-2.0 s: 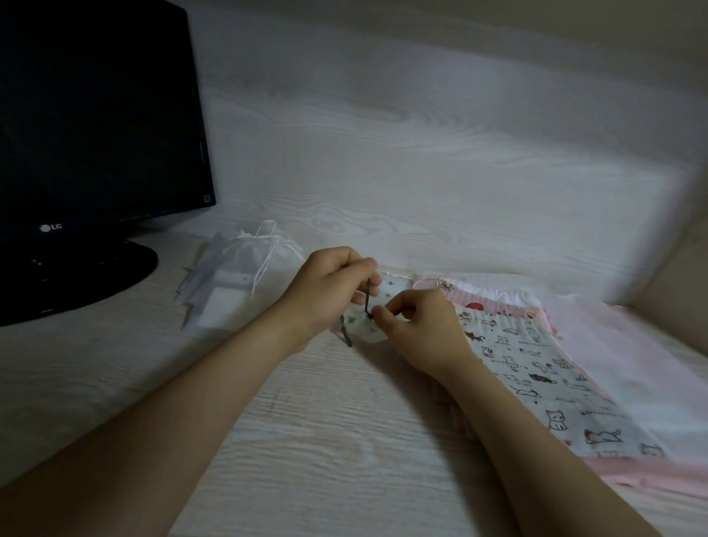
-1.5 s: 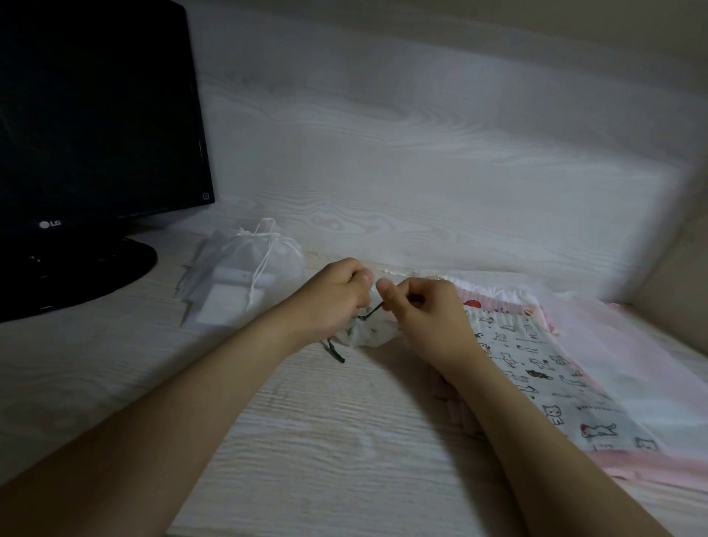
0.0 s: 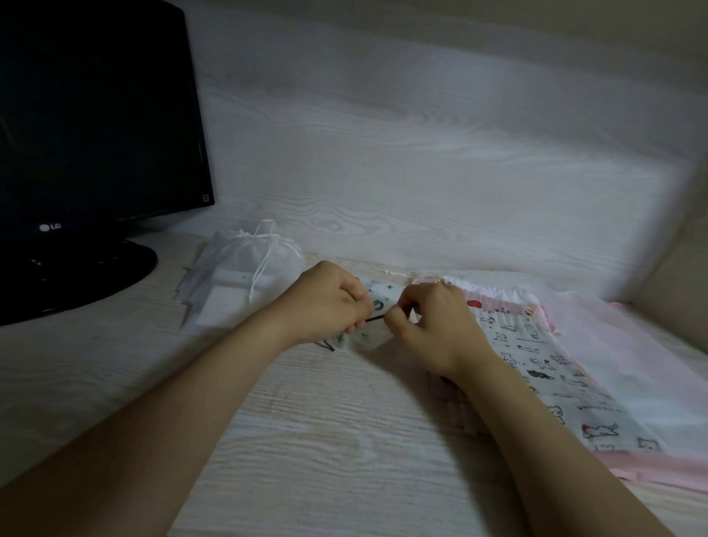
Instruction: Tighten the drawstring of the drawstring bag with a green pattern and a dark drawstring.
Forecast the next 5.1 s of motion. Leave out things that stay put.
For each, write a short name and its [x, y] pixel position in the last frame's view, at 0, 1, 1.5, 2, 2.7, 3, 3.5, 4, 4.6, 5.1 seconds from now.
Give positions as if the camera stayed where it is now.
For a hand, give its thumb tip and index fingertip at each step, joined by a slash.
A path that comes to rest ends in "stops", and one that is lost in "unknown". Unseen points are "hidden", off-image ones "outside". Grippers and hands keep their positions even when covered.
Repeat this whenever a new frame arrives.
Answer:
green cactus-print drawstring bag: [377, 310] [369, 313] [373, 318] [365, 304] [373, 306] [374, 306] [369, 304] [366, 301] [380, 297] [378, 297]
left hand: [371, 306]/[370, 317] [372, 297]/[375, 305] [373, 294]/[380, 299] [367, 309]/[363, 275] [377, 306]/[379, 294] [368, 282]/[359, 300] [345, 233]/[327, 258] [346, 262]/[322, 269] [362, 303]/[363, 303] [354, 281]/[352, 283]
right hand: [393, 306]/[397, 325] [373, 309]/[376, 287] [378, 299]/[372, 296] [380, 308]/[369, 310] [385, 307]/[381, 306] [386, 303]/[380, 302] [384, 303]/[378, 301] [396, 300]/[387, 298] [413, 295]/[403, 299] [412, 294]/[405, 296]

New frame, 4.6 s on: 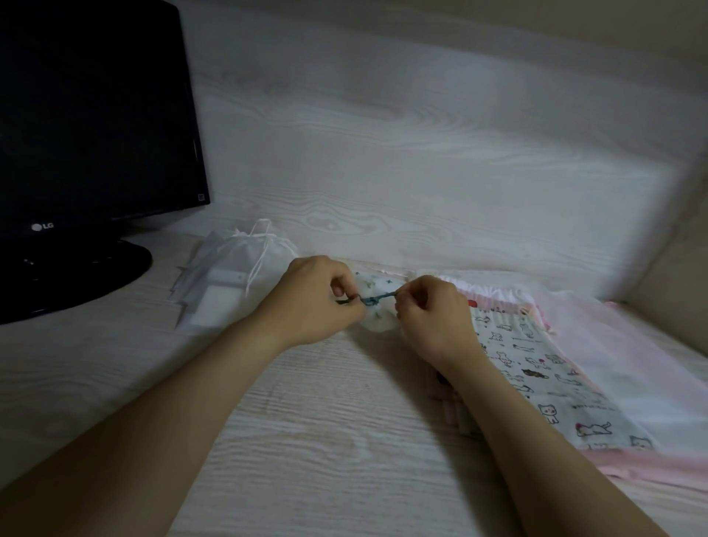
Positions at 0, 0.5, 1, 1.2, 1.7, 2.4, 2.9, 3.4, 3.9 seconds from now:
green cactus-print drawstring bag: [376, 297] [374, 297] [368, 296] [366, 296] [372, 296] [373, 290] [379, 293] [384, 263] [293, 281]
left hand: [358, 303]/[359, 303] [350, 281]/[348, 283] [327, 284]/[326, 285] [317, 287]/[320, 287] [330, 297]/[334, 297] [322, 288]/[329, 287] [343, 304]/[372, 266] [352, 226]/[340, 232] [263, 259]/[263, 237]
right hand: [408, 295]/[399, 299] [407, 293]/[401, 295] [409, 302]/[402, 305] [412, 307]/[414, 306] [415, 300]/[406, 299] [420, 287]/[415, 284] [408, 250]/[401, 252] [441, 251]/[443, 243] [349, 313]/[333, 260]

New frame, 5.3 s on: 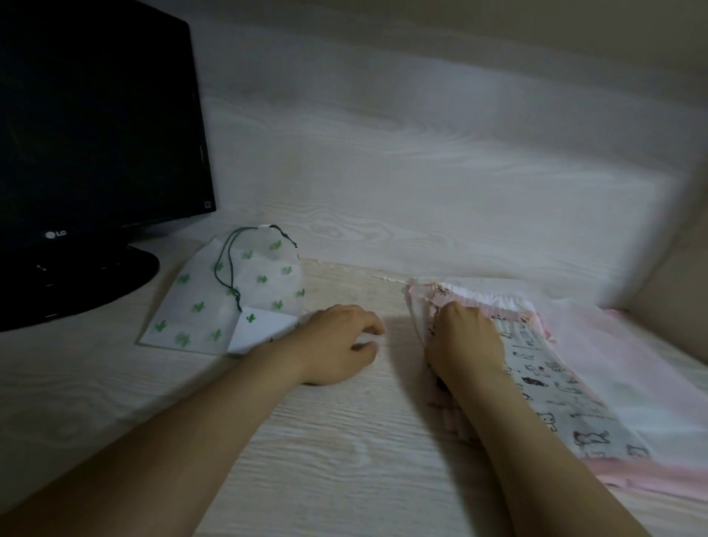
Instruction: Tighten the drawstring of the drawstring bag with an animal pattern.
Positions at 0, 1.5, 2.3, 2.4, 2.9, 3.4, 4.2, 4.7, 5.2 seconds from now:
cream animal-print drawstring bag: [529, 383] [373, 301] [371, 310] [370, 311] [371, 298] [363, 296] [354, 296] [357, 306] [364, 307]
left hand: [377, 340]/[384, 326] [353, 287]/[352, 278] [366, 311]/[356, 298] [353, 298]/[351, 287] [337, 275]/[335, 284] [324, 265]/[329, 273] [288, 261]/[297, 249] [280, 257]/[298, 249] [322, 273]/[330, 288]
right hand: [452, 337]/[446, 331] [407, 335]/[389, 283] [376, 320]/[383, 271] [395, 299]/[403, 281] [414, 287]/[408, 281] [427, 277]/[413, 281] [445, 295]/[443, 286] [463, 288]/[457, 270] [422, 300]/[404, 287]

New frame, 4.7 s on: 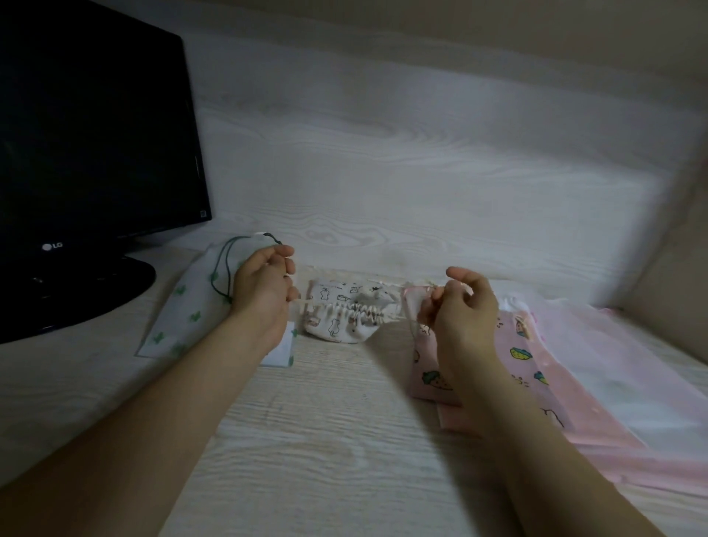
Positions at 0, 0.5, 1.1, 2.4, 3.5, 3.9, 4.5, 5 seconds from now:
cream animal-print drawstring bag: [350, 310] [354, 309] [356, 314] [368, 334] [367, 343] [367, 334] [365, 334] [358, 337]
left hand: [275, 263]/[293, 255] [317, 278]/[325, 293] [320, 297]/[317, 307] [361, 328]/[370, 287] [361, 332]/[376, 261] [376, 312]/[379, 322] [369, 330]/[370, 347] [373, 323]/[365, 343]
right hand: [457, 290]/[450, 273] [416, 303]/[399, 291] [399, 313]/[394, 305] [395, 318]/[383, 313] [363, 313]/[370, 330] [396, 302]/[384, 302] [416, 304]/[393, 290] [379, 306]/[384, 283]

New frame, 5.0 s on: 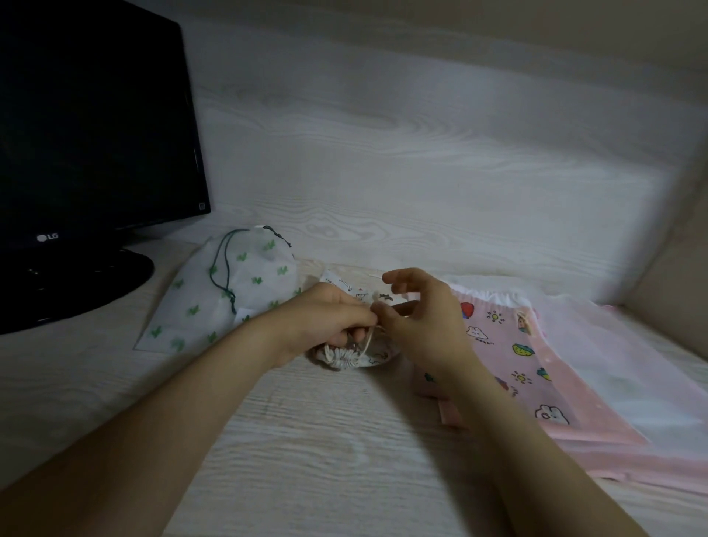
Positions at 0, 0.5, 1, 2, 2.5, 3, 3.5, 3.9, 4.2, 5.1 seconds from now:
cream animal-print drawstring bag: [358, 332] [353, 332] [358, 322] [356, 314] [351, 314] [347, 315] [364, 305] [365, 308] [362, 313] [371, 314]
left hand: [374, 317]/[366, 337] [377, 307]/[362, 324] [365, 306]/[354, 293] [366, 277]/[365, 273] [323, 249]/[327, 249] [334, 261]/[337, 260] [364, 296]/[338, 286] [352, 297]/[343, 306] [356, 298]/[354, 301] [344, 281]/[338, 286]
right hand: [380, 301]/[386, 277] [363, 318]/[365, 296] [387, 298]/[382, 306] [397, 280]/[387, 293] [398, 279]/[389, 292] [386, 284]/[384, 309] [398, 275]/[395, 297] [400, 296]/[388, 299] [373, 304]/[377, 303] [386, 288]/[387, 301]

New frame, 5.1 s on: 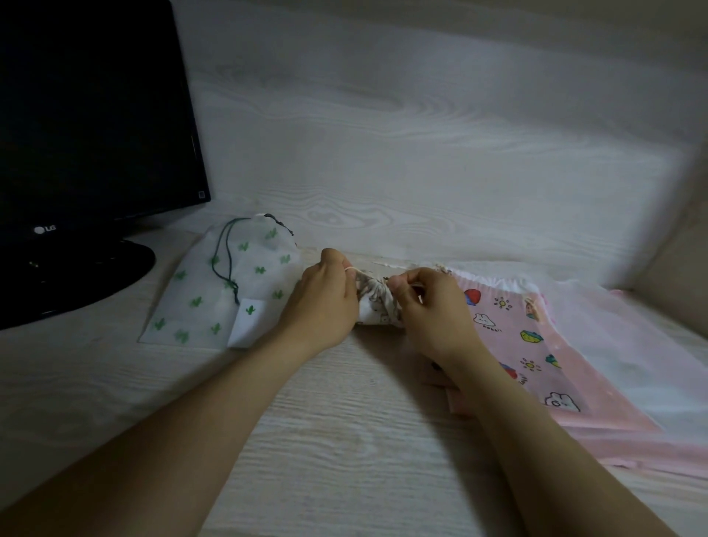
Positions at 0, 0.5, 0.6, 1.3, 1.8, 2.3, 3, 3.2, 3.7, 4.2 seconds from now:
cream animal-print drawstring bag: [376, 302] [376, 302] [375, 302] [361, 309] [364, 317] [365, 317] [380, 316] [384, 313] [366, 321] [373, 318]
left hand: [348, 269]/[343, 274] [370, 266]/[355, 302] [361, 267]/[349, 294] [358, 249]/[355, 266] [361, 265]/[362, 291] [367, 279]/[365, 290] [368, 306]/[375, 325] [379, 312]/[376, 330] [368, 291]/[375, 298] [370, 282]/[375, 293]
right hand: [392, 275]/[393, 289] [396, 279]/[390, 287] [396, 282]/[388, 285] [375, 289]/[387, 311] [376, 280]/[369, 280] [379, 285]/[379, 293] [387, 270]/[386, 278] [399, 269]/[395, 279] [380, 287]/[377, 279] [388, 292]/[375, 284]

